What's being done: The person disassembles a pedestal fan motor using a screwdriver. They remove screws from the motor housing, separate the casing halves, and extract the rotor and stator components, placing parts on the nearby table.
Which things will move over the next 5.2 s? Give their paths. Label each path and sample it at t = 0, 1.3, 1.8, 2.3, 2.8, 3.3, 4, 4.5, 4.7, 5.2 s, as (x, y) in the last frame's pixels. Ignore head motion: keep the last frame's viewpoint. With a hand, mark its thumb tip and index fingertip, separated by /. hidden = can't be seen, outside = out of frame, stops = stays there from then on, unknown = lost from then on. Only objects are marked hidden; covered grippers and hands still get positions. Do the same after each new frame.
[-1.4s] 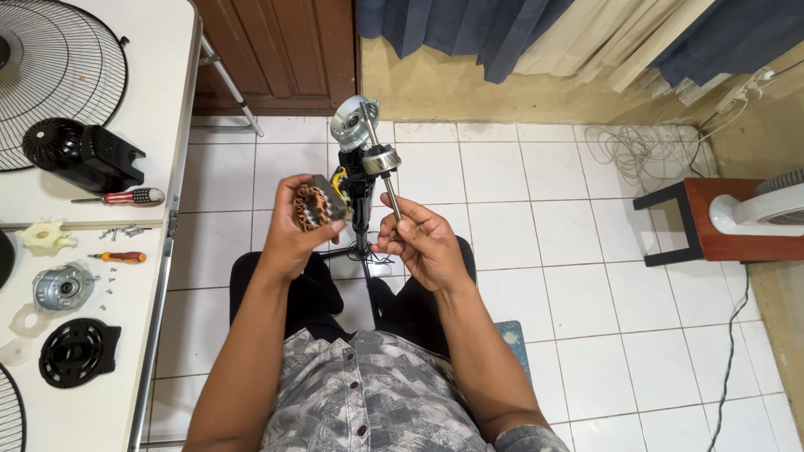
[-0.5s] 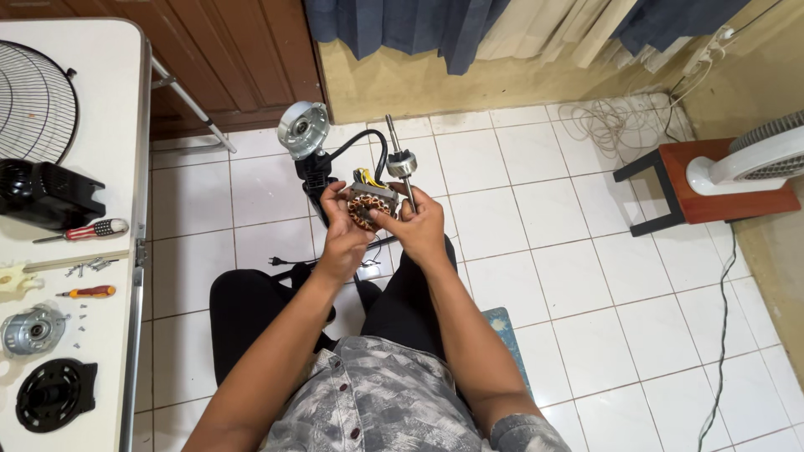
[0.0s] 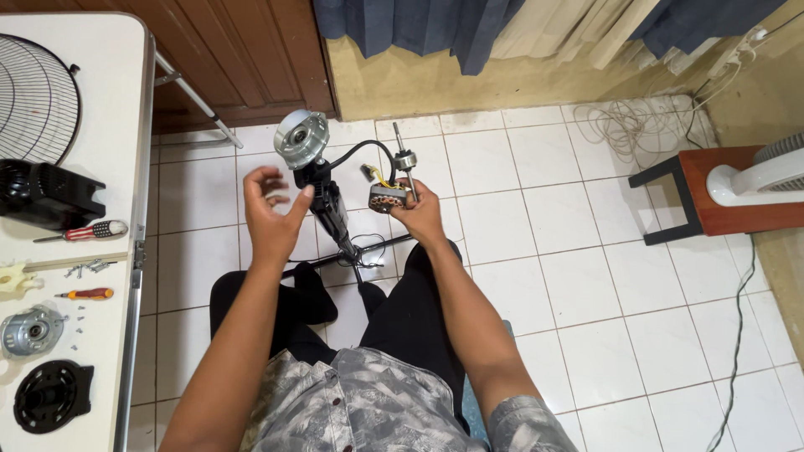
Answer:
metal rotor with shaft: (404, 161) (390, 179) (390, 178) (390, 168) (344, 180) (221, 228) (129, 266) (128, 275) (127, 278) (117, 285)
stator with copper windings: (388, 196) (357, 164) stops
black fan stand with metal motor housing: (324, 197) (318, 179) (324, 176) (322, 145) (329, 157) stops
left hand: (308, 192)/(278, 174) (332, 199)/(298, 152) (343, 197)/(327, 175) (343, 168)/(326, 141) (285, 175)/(277, 159) (155, 232)/(157, 218) (67, 286)/(72, 282) (68, 292)/(70, 294) (63, 294)/(68, 295) (59, 292)/(66, 291)
right hand: (392, 208)/(396, 183) (386, 213)/(389, 199) (384, 212)/(387, 201) (391, 201)/(388, 196) (369, 205)/(352, 205) (273, 228)/(254, 234) (182, 257)/(175, 241) (175, 256)/(182, 258) (174, 264)/(181, 262) (161, 271)/(173, 275)

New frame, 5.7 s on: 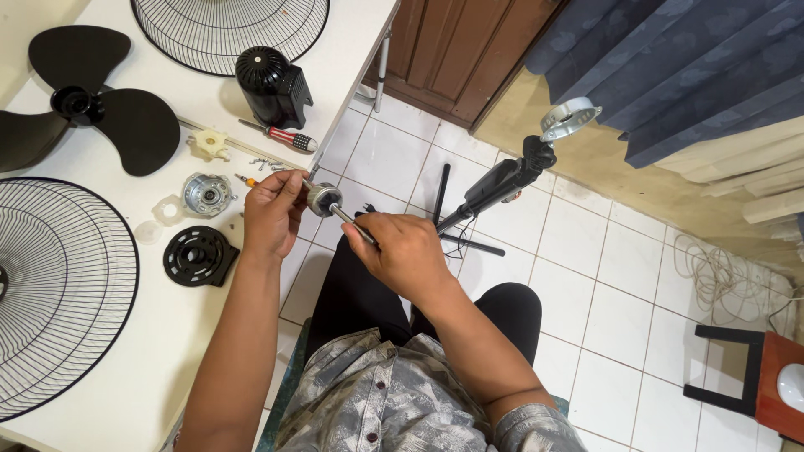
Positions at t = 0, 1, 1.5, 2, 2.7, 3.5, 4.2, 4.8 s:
metal rotor with shaft: (324, 200) (288, 196) (260, 151) (249, 139) (257, 135) (260, 135) (264, 138) (268, 140)
left hand: (295, 176)/(305, 176) (241, 200)/(241, 191) (215, 168)/(199, 149) (231, 159)/(199, 125) (224, 162)/(201, 133) (273, 154)/(262, 126) (300, 148)/(291, 127) (446, 167)/(447, 145)
right hand: (344, 229)/(360, 225) (328, 212)/(326, 216) (295, 165)/(296, 166) (285, 157)/(285, 158) (292, 161)/(290, 155) (293, 162)/(293, 150) (382, 166)/(388, 147) (519, 203)/(529, 186)

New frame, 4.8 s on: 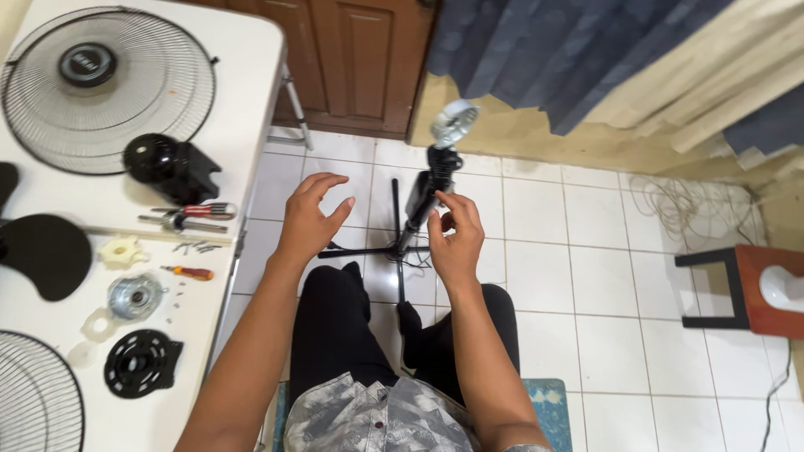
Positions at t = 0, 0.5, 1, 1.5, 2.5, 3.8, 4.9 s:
stator with copper windings: hidden (458, 191) (462, 186) (443, 179) (468, 180) (467, 183) (464, 186)
black fan stand with metal motor housing: (433, 180) (427, 178) (418, 172) (422, 162) (426, 161) (434, 161) (436, 164)
left hand: (351, 202)/(346, 180) (444, 192)/(416, 142) (445, 176)/(432, 150) (445, 165)/(438, 144) (451, 167)/(441, 139) (463, 173)/(446, 133) (457, 178)/(441, 136)
right hand: (433, 211)/(436, 193) (507, 213)/(508, 197) (451, 207)/(464, 146) (433, 198)/(444, 154) (480, 193)/(483, 162) (471, 203)/(473, 175) (471, 209)/(472, 185)

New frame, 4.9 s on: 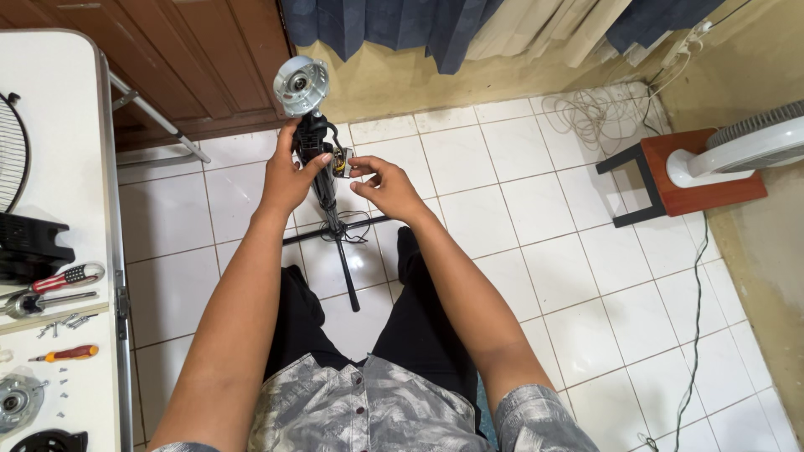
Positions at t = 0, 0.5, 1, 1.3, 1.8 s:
stator with copper windings: (342, 163) (341, 162) (341, 162) (332, 163) (310, 166)
black fan stand with metal motor housing: (313, 146) (313, 146) (307, 147) (298, 150) (271, 152)
left hand: (329, 158)/(298, 116) (330, 158)/(299, 116) (326, 166)/(292, 116) (315, 166)/(280, 116) (291, 171)/(244, 123)
right hand: (353, 186)/(350, 161) (366, 189)/(364, 169) (360, 187)/(358, 166) (326, 189)/(328, 149) (295, 187)/(299, 150)

